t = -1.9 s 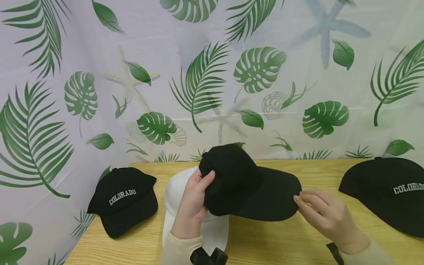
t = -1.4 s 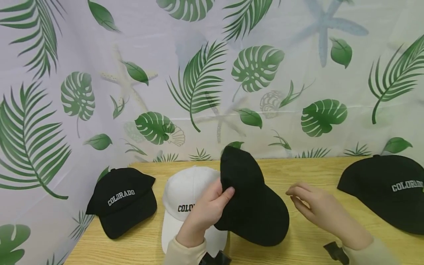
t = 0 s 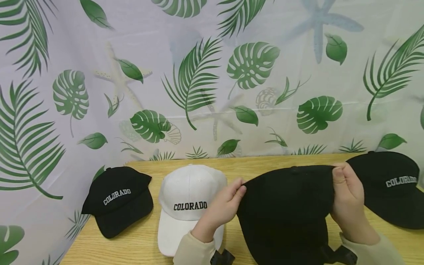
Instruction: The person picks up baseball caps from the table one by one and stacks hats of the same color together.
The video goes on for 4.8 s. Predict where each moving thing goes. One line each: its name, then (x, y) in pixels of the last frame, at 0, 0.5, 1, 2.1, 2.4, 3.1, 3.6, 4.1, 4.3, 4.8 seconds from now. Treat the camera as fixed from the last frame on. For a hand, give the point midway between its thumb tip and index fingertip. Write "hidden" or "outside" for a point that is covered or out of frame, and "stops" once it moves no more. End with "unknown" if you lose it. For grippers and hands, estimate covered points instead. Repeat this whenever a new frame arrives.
plain black baseball cap: (286, 212) (273, 210) (278, 218) (272, 218) (275, 217) stops
left hand: (250, 185) (232, 173) (249, 185) (247, 174) (253, 180) (284, 241) (286, 248) (256, 220) (232, 206) (170, 191)
right hand: (325, 168) (307, 173) (300, 181) (300, 178) (301, 178) (299, 181) (296, 178) (273, 239) (269, 252) (271, 249)

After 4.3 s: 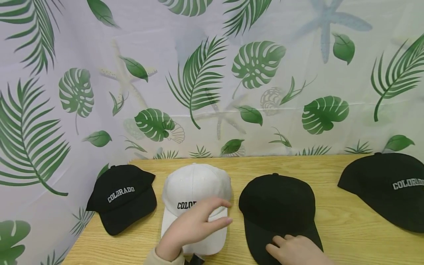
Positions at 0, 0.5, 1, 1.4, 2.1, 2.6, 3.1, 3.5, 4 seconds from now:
black COLORADO baseball cap: (122, 198) (122, 198) (122, 198) (121, 196) (121, 189) (126, 159) (175, 157) (231, 185) (268, 197)
left hand: (236, 206) (173, 190) (152, 202) (150, 203) (138, 185) (136, 174) (178, 183) (223, 209) (256, 222)
right hand: (273, 252) (274, 250) (279, 242) (275, 236) (274, 223) (275, 220) (275, 201) (291, 165) (306, 166)

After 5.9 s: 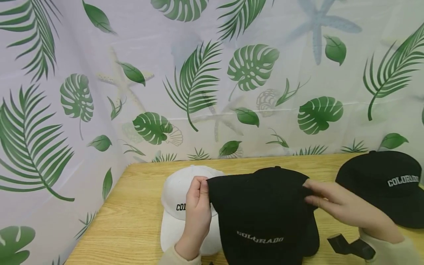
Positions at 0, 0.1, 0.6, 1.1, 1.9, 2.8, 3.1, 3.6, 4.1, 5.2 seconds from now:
black COLORADO baseball cap: (264, 219) (273, 214) (281, 205) (283, 202) (282, 203) (277, 202) (274, 206) (275, 205) (275, 202) (272, 210)
left hand: (217, 177) (224, 175) (240, 169) (264, 177) (288, 228) (303, 229) (299, 247) (291, 248) (291, 235) (294, 245)

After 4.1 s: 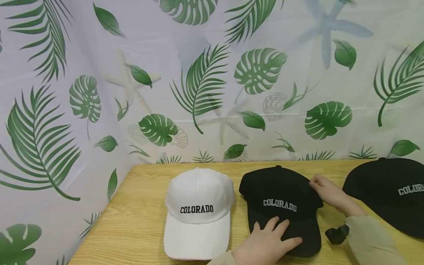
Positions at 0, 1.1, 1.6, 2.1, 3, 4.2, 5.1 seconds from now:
black COLORADO baseball cap: (281, 208) (277, 216) (279, 214) (283, 212) (282, 214) (282, 219) (283, 219)
left hand: (297, 242) (301, 253) (300, 245) (296, 244) (289, 250) (296, 256) (263, 193)
right hand: (308, 180) (287, 177) (291, 182) (295, 182) (297, 174) unknown

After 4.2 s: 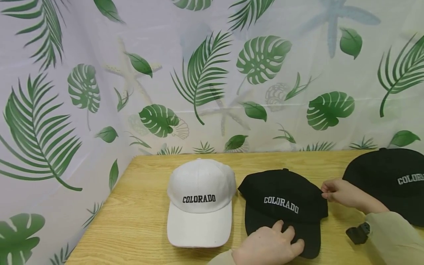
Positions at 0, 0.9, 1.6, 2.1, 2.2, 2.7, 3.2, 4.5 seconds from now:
black COLORADO baseball cap: (283, 209) (284, 209) (284, 209) (285, 210) (285, 212) (287, 212) (288, 213) (291, 219)
left hand: (297, 244) (265, 184) (256, 167) (255, 164) (258, 166) (266, 163) (277, 164) (288, 172)

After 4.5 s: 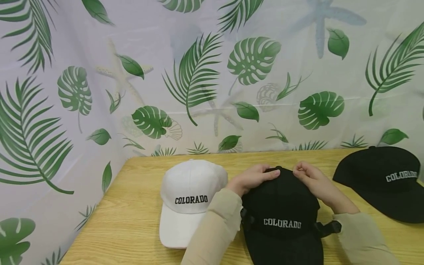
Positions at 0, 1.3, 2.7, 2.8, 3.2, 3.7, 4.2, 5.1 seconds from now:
black COLORADO baseball cap: (282, 218) (277, 217) (279, 212) (279, 212) (279, 207) stops
left hand: (279, 171) (255, 172) (288, 199) (288, 198) (287, 195) (285, 198) (274, 196) (274, 197)
right hand: (293, 169) (302, 179) (302, 175) (302, 175) (301, 174) (302, 171) (301, 168) (371, 180)

